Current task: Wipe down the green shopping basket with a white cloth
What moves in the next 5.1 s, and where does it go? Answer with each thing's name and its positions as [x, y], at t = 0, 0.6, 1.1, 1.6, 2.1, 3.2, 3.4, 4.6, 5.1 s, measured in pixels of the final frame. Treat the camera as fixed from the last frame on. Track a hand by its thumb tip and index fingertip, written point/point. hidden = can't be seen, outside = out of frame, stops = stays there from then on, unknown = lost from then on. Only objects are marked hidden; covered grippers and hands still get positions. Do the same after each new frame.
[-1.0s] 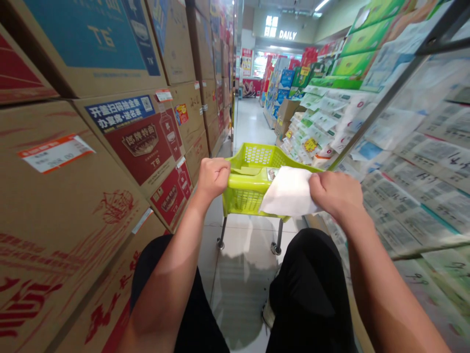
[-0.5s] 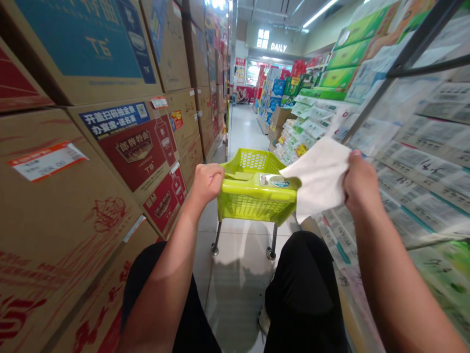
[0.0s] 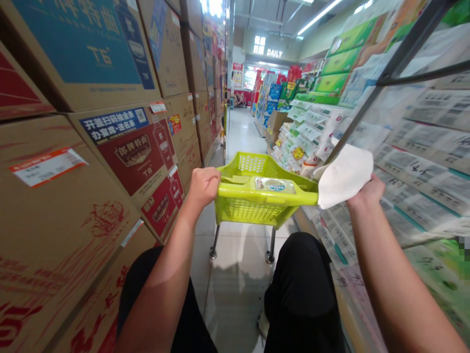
white cloth: [345, 176] [387, 159] [374, 158] [373, 165] [344, 169] [323, 163] [319, 167] [286, 193] [279, 195]
left hand: [217, 180]/[215, 189] [216, 180]/[215, 189] [216, 180]/[215, 189] [216, 180]/[215, 189] [217, 181]/[215, 190] [217, 180]/[217, 189] [218, 180]/[217, 189] [253, 173]/[243, 165] [241, 168]/[238, 174]
right hand: [370, 170]/[360, 159] [430, 154]/[402, 138] [415, 152]/[398, 143] [406, 160]/[392, 153] [341, 151]/[346, 145] [323, 136]/[323, 140] unknown

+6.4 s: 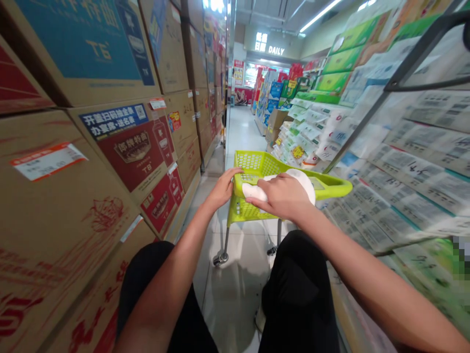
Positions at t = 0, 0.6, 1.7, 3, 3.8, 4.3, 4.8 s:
white cloth: [283, 186] [309, 175] [295, 189] [285, 201] [281, 199] [281, 198] [271, 200]
left hand: [235, 181]/[242, 171] [262, 196]/[269, 176] [262, 197]/[262, 191] [248, 196]/[252, 196] [249, 209]/[253, 201] [249, 209]/[251, 208] [231, 213]/[222, 210]
right hand: [248, 200]/[263, 191] [315, 171]/[303, 182] [269, 188]/[270, 195] [291, 213]/[286, 204] [267, 196]/[269, 194] [268, 196]/[270, 195] [260, 190]/[264, 194]

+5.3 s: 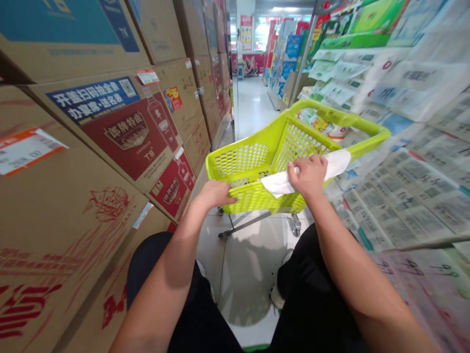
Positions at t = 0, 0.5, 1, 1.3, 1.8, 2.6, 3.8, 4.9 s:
white cloth: [305, 174] [304, 175] [266, 189] [317, 175] [286, 183] [312, 178] [312, 175] [267, 186]
left hand: [236, 199]/[226, 195] [229, 199]/[221, 195] [230, 199]/[225, 193] [227, 199]/[222, 194] [226, 200]/[222, 194] [230, 200]/[228, 196] [235, 196]/[228, 192] [234, 196]/[228, 190]
right hand: [289, 165]/[292, 171] [300, 162]/[300, 170] [264, 182]/[267, 182] [311, 163]/[310, 168] [284, 177]/[282, 181] [293, 172]/[294, 176] [301, 162]/[301, 169] [255, 183]/[260, 183]

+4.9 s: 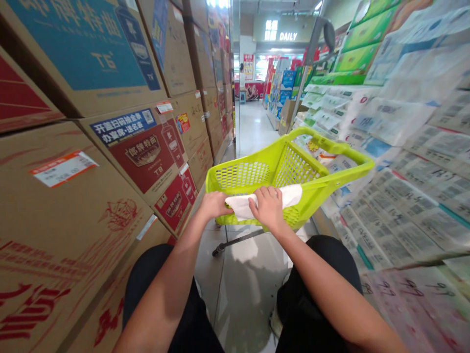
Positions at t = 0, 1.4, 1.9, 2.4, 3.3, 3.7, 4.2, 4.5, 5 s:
white cloth: [263, 201] [270, 197] [310, 186] [305, 190] [278, 197] [301, 189] [298, 192] [273, 199] [262, 199]
right hand: [252, 198]/[257, 198] [256, 195]/[261, 197] [294, 182]/[296, 187] [293, 183]/[294, 187] [267, 195]/[271, 194] [284, 187]/[287, 188] [280, 191]/[282, 189] [267, 195]/[267, 192] [248, 203]/[250, 193]

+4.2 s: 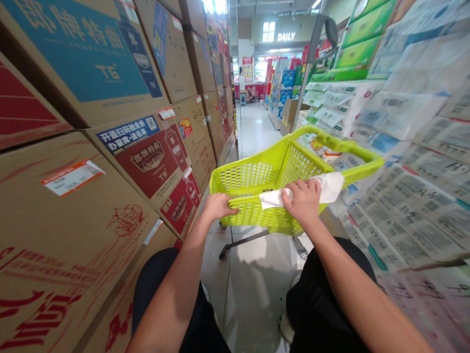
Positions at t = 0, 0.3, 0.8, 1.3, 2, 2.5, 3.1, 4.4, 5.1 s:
white cloth: [303, 192] [277, 200] [266, 201] [289, 191] [276, 198] [279, 197] [281, 198] [283, 195] [269, 203]
right hand: [284, 191]/[286, 190] [271, 196]/[270, 193] [252, 204]/[253, 195] [275, 193]/[276, 190] [267, 202]/[264, 193] [261, 197]/[273, 194] [262, 197]/[271, 195] [266, 194]/[278, 193] [254, 202]/[261, 200]

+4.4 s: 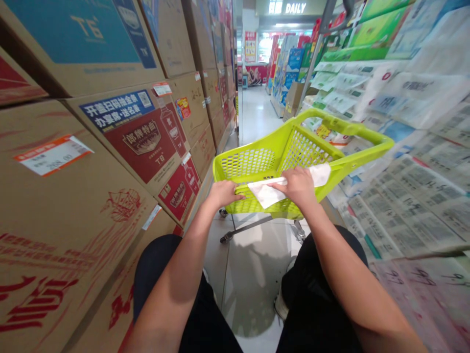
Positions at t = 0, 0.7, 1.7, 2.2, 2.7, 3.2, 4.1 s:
white cloth: [287, 184] [273, 192] [316, 182] [288, 189] [277, 191] [283, 190] [305, 184]
right hand: [270, 183]/[282, 182] [258, 191]/[264, 189] [300, 172]/[301, 172] [278, 183]/[281, 183] [260, 193]/[264, 187] [268, 188]/[272, 185] [292, 174]/[294, 179]

